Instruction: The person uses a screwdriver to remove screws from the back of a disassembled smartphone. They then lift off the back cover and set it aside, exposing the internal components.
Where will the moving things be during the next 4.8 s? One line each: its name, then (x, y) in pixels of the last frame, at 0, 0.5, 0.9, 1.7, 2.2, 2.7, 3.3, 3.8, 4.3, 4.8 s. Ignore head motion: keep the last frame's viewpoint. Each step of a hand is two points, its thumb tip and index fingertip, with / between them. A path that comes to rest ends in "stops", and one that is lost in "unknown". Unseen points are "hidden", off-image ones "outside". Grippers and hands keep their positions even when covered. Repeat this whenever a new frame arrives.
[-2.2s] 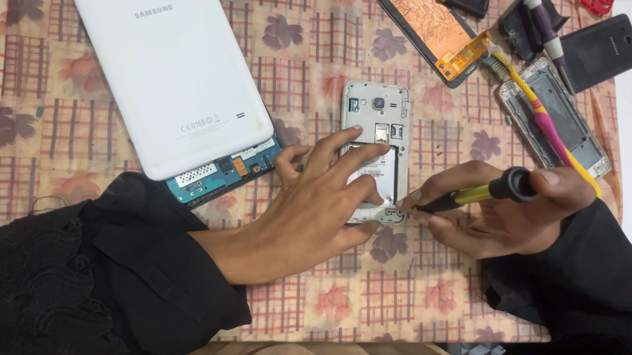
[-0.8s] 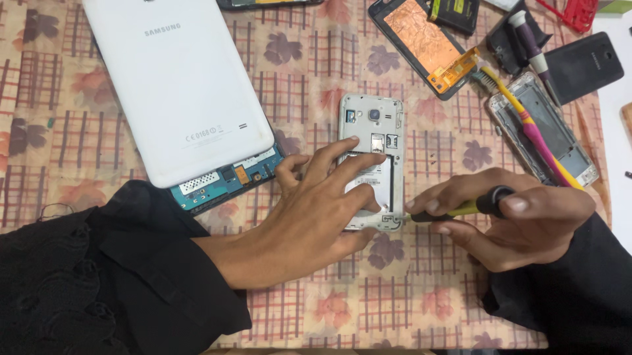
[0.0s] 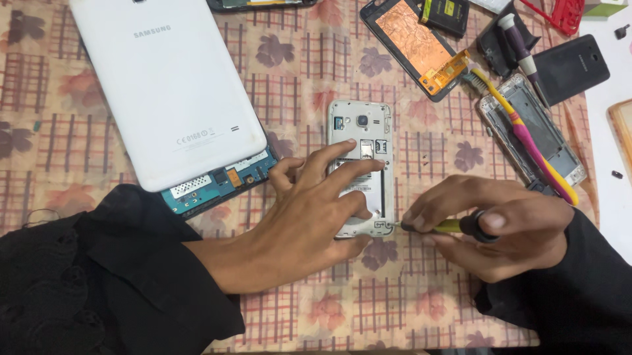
black and yellow-green screwdriver: (447, 226) (458, 230) (470, 246) (456, 270) (454, 267) (460, 271) (445, 279) (452, 269) (451, 265) (452, 261)
white smartphone with open back: (362, 169) (364, 169) (367, 179) (373, 180) (374, 181) (375, 181) (374, 180) (375, 180) (375, 180) (378, 175)
left hand: (362, 250)/(353, 223) (363, 251)/(356, 225) (362, 265)/(372, 238) (353, 264)/(378, 238) (355, 266)/(378, 240) (355, 267)/(379, 241) (355, 269)/(380, 239) (353, 267)/(379, 238) (357, 271)/(380, 240) (354, 262)/(380, 234)
right hand: (431, 244)/(479, 209) (442, 245)/(495, 218) (448, 272)/(435, 238) (443, 290)/(470, 272) (432, 282)/(451, 254) (439, 282)/(453, 268) (432, 307)/(482, 273) (440, 279)/(506, 272) (438, 299)/(495, 271) (439, 270)/(409, 255)

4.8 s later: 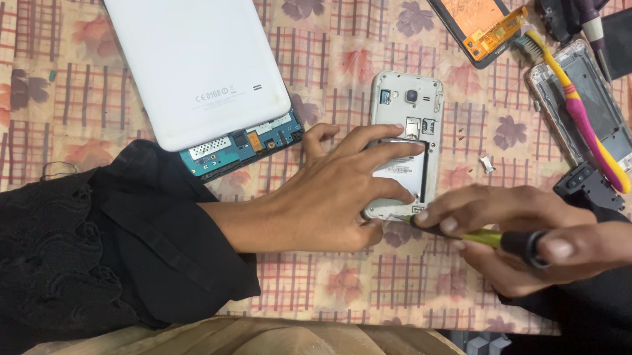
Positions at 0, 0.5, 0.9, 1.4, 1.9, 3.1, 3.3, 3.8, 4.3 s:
black and yellow-green screwdriver: (477, 237) (466, 247) (470, 248) (480, 247) (476, 270) (480, 254) (483, 251) (473, 268) (495, 269)
white smartphone with open back: (403, 149) (404, 147) (403, 149) (405, 159) (406, 166) (406, 163) (406, 163) (403, 164) (400, 159)
left hand: (370, 235)/(399, 209) (382, 234)/(395, 215) (380, 233)/(388, 217) (386, 253)/(387, 230) (378, 233)/(386, 227) (379, 229)/(387, 224) (380, 231)/(385, 226) (379, 220)/(386, 220) (382, 234)/(386, 229)
right hand: (460, 247)/(434, 226) (470, 259)/(476, 243) (479, 269)/(494, 254) (452, 263)/(495, 238) (446, 296)/(513, 275) (498, 288)/(452, 239) (510, 290)/(456, 244) (490, 309)/(491, 285) (459, 292)/(478, 275)

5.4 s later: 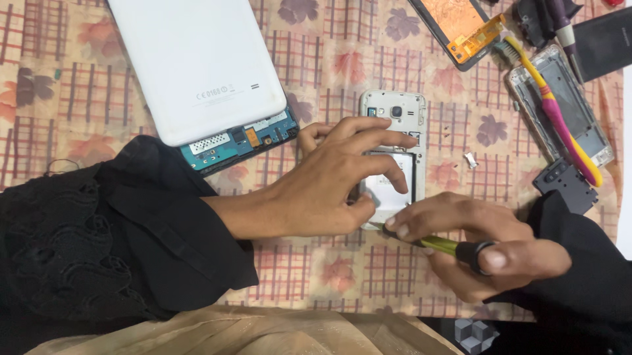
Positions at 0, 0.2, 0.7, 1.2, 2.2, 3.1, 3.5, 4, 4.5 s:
black and yellow-green screwdriver: (436, 244) (424, 255) (426, 240) (424, 253) (429, 226) (433, 230) (436, 230) (444, 235) (437, 235)
left hand: (352, 204)/(390, 197) (351, 203)/(389, 196) (349, 201)/(388, 193) (351, 198)/(387, 193) (354, 198)/(392, 190) (352, 195)/(392, 189) stops
right hand: (413, 250)/(472, 243) (432, 274)/(448, 266) (401, 242)/(473, 229) (420, 264)/(452, 261) (407, 252)/(459, 218) (419, 250)/(456, 223) (419, 246)/(476, 219) (425, 245)/(490, 241) (421, 244)/(488, 240)

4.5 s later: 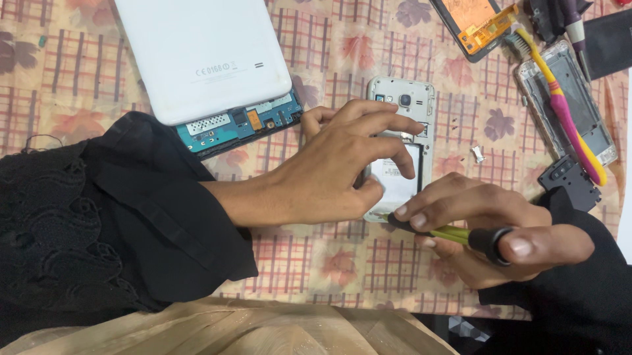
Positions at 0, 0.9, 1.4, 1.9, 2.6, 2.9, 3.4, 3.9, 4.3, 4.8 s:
black and yellow-green screwdriver: (446, 234) (457, 221) (449, 229) (461, 234) (473, 241) (546, 244) (571, 163) (549, 116) (507, 112) outside
white smartphone with open back: (399, 151) (401, 151) (401, 150) (401, 151) (401, 152) (402, 150) (394, 152) (390, 154) (392, 153) (392, 163)
left hand: (358, 186)/(398, 184) (358, 186)/(398, 184) (358, 186)/(398, 184) (359, 187)/(396, 185) (359, 187)/(396, 185) (377, 204)/(390, 199) (375, 233)/(366, 218) (370, 225)/(386, 203) (375, 223)/(390, 203) (445, 120)/(465, 105)
right hand: (427, 242)/(506, 240) (439, 233)/(516, 211) (416, 245)/(498, 228) (428, 244)/(503, 232) (431, 240)/(529, 237) (496, 232)/(544, 209) (524, 162)/(560, 146) (490, 137)/outside (465, 135)/(564, 80) (607, 90)/outside

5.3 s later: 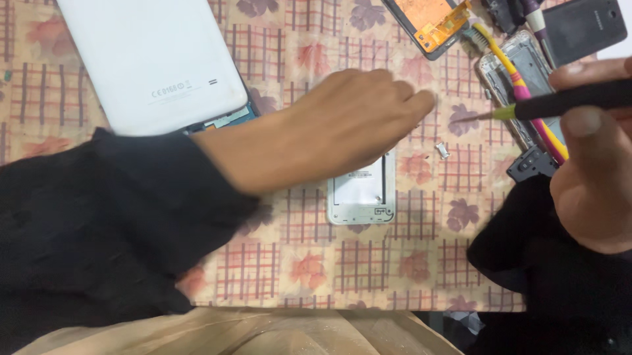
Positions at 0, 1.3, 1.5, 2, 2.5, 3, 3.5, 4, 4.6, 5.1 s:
black and yellow-green screwdriver: (592, 98) (400, 227) (392, 232) (398, 241) (414, 244) (445, 254) (466, 242) (453, 235) (443, 217) (442, 219)
white smartphone with open back: (361, 170) (367, 157) (366, 164) (369, 163) (369, 161) (367, 160) stops
left hand: (388, 116)/(403, 109) (336, 211)/(347, 204) (337, 216)/(356, 209) (337, 218)/(351, 211) (336, 217)/(352, 208) stops
right hand: (522, 112)/outside (384, 241)/(428, 222) (379, 253)/(417, 219) (445, 236)/(380, 238) (460, 247)/(397, 242) (489, 261)/(416, 251) (461, 251)/(427, 240) (452, 258)/(463, 247) (443, 223)/(460, 208) (456, 237)/(479, 221)

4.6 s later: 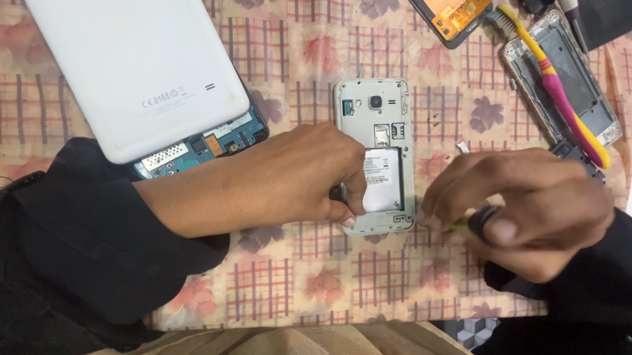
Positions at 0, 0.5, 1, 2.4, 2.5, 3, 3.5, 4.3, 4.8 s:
black and yellow-green screwdriver: (464, 225) (461, 225) (469, 229) (468, 238) (471, 238) (485, 249) (534, 154) (432, 141) (432, 158)
white smartphone with open back: (375, 157) (372, 155) (372, 157) (370, 162) (371, 162) (369, 162) (368, 163) (369, 174) (384, 147)
left hand: (347, 219)/(360, 206) (345, 216)/(357, 205) (344, 218)/(354, 203) (338, 223)/(344, 209) (337, 223)/(343, 209) (336, 222)/(342, 208) (338, 211)/(339, 192) (350, 173)/(350, 78) (360, 172)/(369, 53)
right hand: (462, 230)/(485, 218) (476, 244)/(504, 230) (485, 235)/(512, 230) (469, 258)/(517, 240) (470, 271)/(516, 257) (480, 261)/(541, 247) (528, 152)/(562, 130) (396, 176)/(424, 124) (383, 181)/(419, 114)

